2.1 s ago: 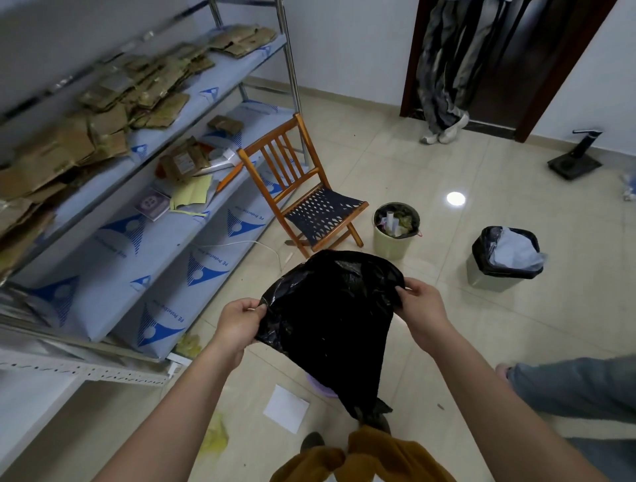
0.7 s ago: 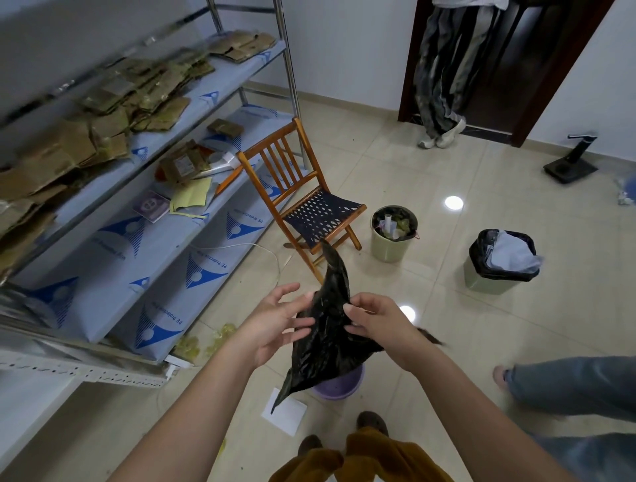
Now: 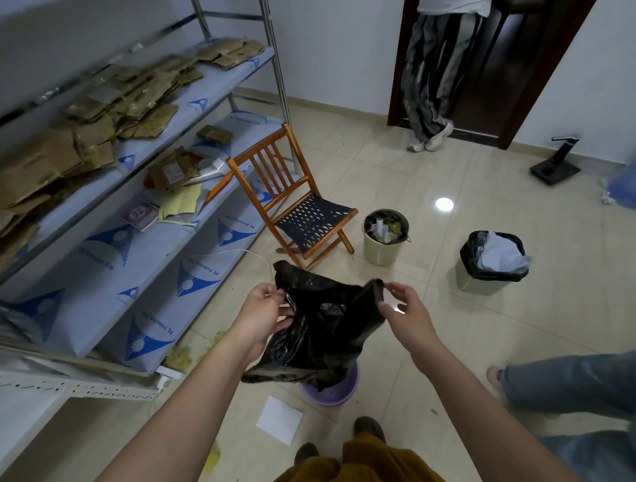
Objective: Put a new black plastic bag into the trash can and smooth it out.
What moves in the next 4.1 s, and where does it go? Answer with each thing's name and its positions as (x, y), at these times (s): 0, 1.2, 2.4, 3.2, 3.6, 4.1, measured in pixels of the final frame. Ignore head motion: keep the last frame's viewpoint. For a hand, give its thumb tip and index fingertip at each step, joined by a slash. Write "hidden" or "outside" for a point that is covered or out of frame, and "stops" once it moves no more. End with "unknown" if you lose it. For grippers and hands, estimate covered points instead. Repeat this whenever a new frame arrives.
empty black plastic bag: (320, 328) (345, 312) (318, 301) (324, 339) (348, 339) (341, 348)
left hand: (281, 291)/(283, 294) (341, 326)/(325, 283) (279, 292)/(253, 288) (288, 332)/(296, 328) (345, 362)/(341, 374) (276, 369)/(275, 359)
right hand: (380, 298)/(387, 280) (325, 286)/(337, 288) (350, 306)/(349, 313) (359, 357)/(370, 363) (345, 376)/(353, 365) (388, 356)/(384, 343)

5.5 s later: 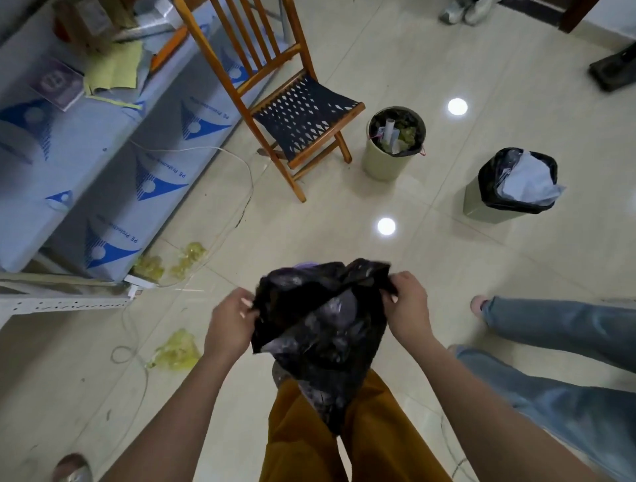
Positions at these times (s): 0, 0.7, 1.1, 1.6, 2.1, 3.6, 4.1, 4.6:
empty black plastic bag: (323, 328) (318, 300) (311, 278) (315, 292) (311, 329) (315, 285) (312, 291) (314, 296)
left hand: (253, 310)/(255, 303) (271, 306)/(273, 303) (274, 283)/(279, 282) (280, 314)/(285, 315) (272, 347)/(278, 346) (288, 266)/(287, 269) (275, 272)/(276, 276) (276, 272)/(275, 276)
right hand: (386, 295)/(382, 299) (364, 294)/(361, 292) (351, 274)/(348, 270) (354, 295)/(350, 292) (351, 331)/(347, 328) (327, 274)/(325, 252) (318, 276)/(317, 277) (322, 276)/(323, 276)

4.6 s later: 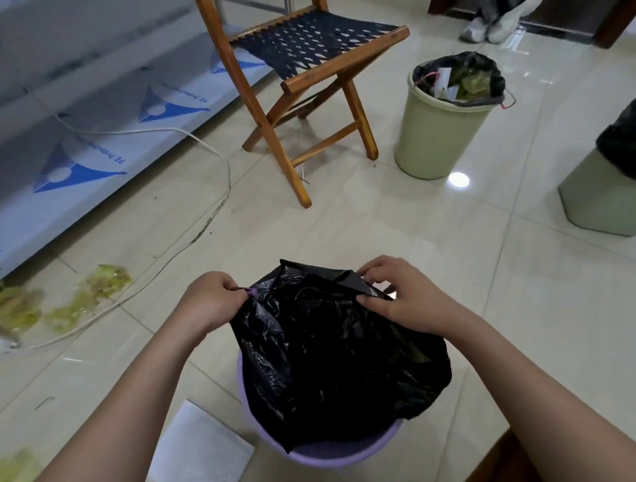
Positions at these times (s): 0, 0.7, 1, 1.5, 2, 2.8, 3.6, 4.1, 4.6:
empty black plastic bag: (336, 353) (329, 355) (325, 362) (325, 365) (331, 321) (334, 311) (333, 309) (331, 301) (333, 295)
purple round trash can: (324, 393) (324, 393) (324, 393) (330, 400) (336, 341) (339, 324) (340, 322) (334, 314) (333, 307)
left hand: (242, 291)/(239, 301) (253, 283)/(252, 264) (291, 323)/(291, 287) (262, 322)/(279, 311) (280, 330)/(259, 303) (273, 321)/(275, 313) (261, 304)/(273, 266) (268, 302)/(268, 275) (272, 310)/(268, 282)
right hand: (356, 296)/(357, 295) (380, 292)/(377, 265) (350, 313)/(343, 286) (372, 306)/(337, 285) (389, 289)/(364, 252) (399, 268)/(393, 251) (403, 269)/(412, 259) (389, 279)/(417, 270) (414, 298)/(415, 276)

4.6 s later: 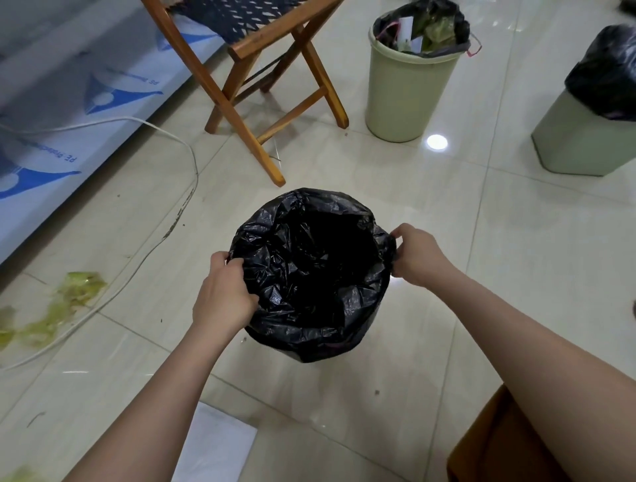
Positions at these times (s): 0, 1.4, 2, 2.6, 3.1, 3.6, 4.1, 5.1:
empty black plastic bag: (312, 271) (313, 268) (314, 271) (315, 310) (306, 313) (299, 311) (300, 313) (286, 309)
purple round trash can: (314, 283) (311, 277) (311, 280) (312, 318) (302, 321) (294, 318) (298, 321) (286, 313)
left hand: (251, 294)/(243, 266) (256, 279)/(208, 250) (243, 276)/(222, 235) (257, 312)/(241, 298) (227, 288)/(237, 294) (286, 331)/(273, 286) (288, 390)/(253, 346) (286, 312)/(252, 249)
right hand: (394, 263)/(393, 240) (376, 233)/(390, 197) (378, 217)/(381, 228) (344, 248)/(352, 263) (329, 268)/(336, 245) (303, 358)/(308, 284) (334, 420)/(344, 355) (308, 331)/(320, 274)

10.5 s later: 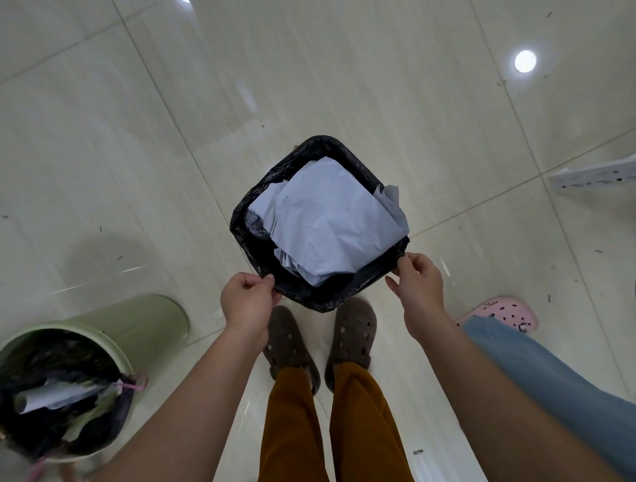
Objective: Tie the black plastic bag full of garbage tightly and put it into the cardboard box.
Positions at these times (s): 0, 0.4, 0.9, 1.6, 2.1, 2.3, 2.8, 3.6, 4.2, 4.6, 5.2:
black garbage bag full of white paper: (320, 223) (320, 223) (319, 226) (318, 214) (319, 216) (321, 217) (317, 207) (302, 229) (293, 247) (287, 251) (266, 238)
left hand: (268, 279)/(263, 286) (278, 283)/(268, 291) (277, 289)/(273, 297) (251, 251)/(255, 246) (235, 197)/(244, 204) (245, 206)/(246, 205) (216, 182)/(221, 185) (216, 219)/(216, 219) (236, 278)/(214, 282) (215, 298)/(212, 310) (234, 293)/(232, 295)
right hand: (401, 259)/(393, 261) (377, 268)/(372, 264) (364, 276)/(361, 278) (403, 234)/(396, 238) (387, 177)/(387, 202) (374, 185)/(378, 195) (401, 165)/(399, 167) (379, 286)/(383, 291) (374, 192)/(396, 188) (378, 199)/(372, 200) (337, 256)/(333, 263)

